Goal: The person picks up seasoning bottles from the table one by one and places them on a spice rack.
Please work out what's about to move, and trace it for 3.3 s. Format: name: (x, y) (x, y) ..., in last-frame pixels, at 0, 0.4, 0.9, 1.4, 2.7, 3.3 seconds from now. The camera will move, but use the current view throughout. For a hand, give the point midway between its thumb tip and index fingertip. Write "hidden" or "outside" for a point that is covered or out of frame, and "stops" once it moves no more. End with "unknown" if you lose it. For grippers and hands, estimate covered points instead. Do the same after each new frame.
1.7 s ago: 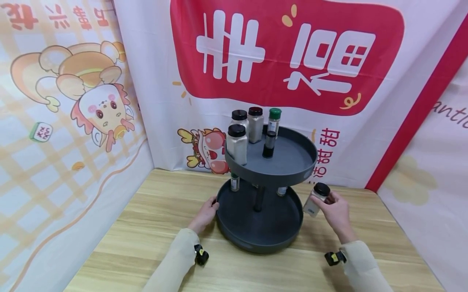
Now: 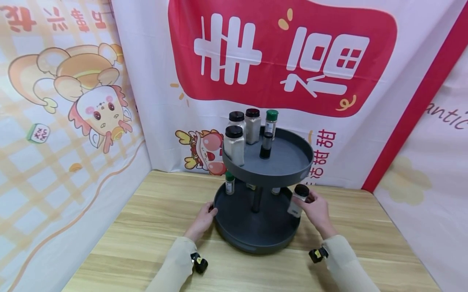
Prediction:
square seasoning jar with black lid: (298, 200) (295, 200) (293, 201) (292, 205) (292, 210) (292, 210)
right hand: (292, 194) (290, 194) (288, 195) (286, 201) stops

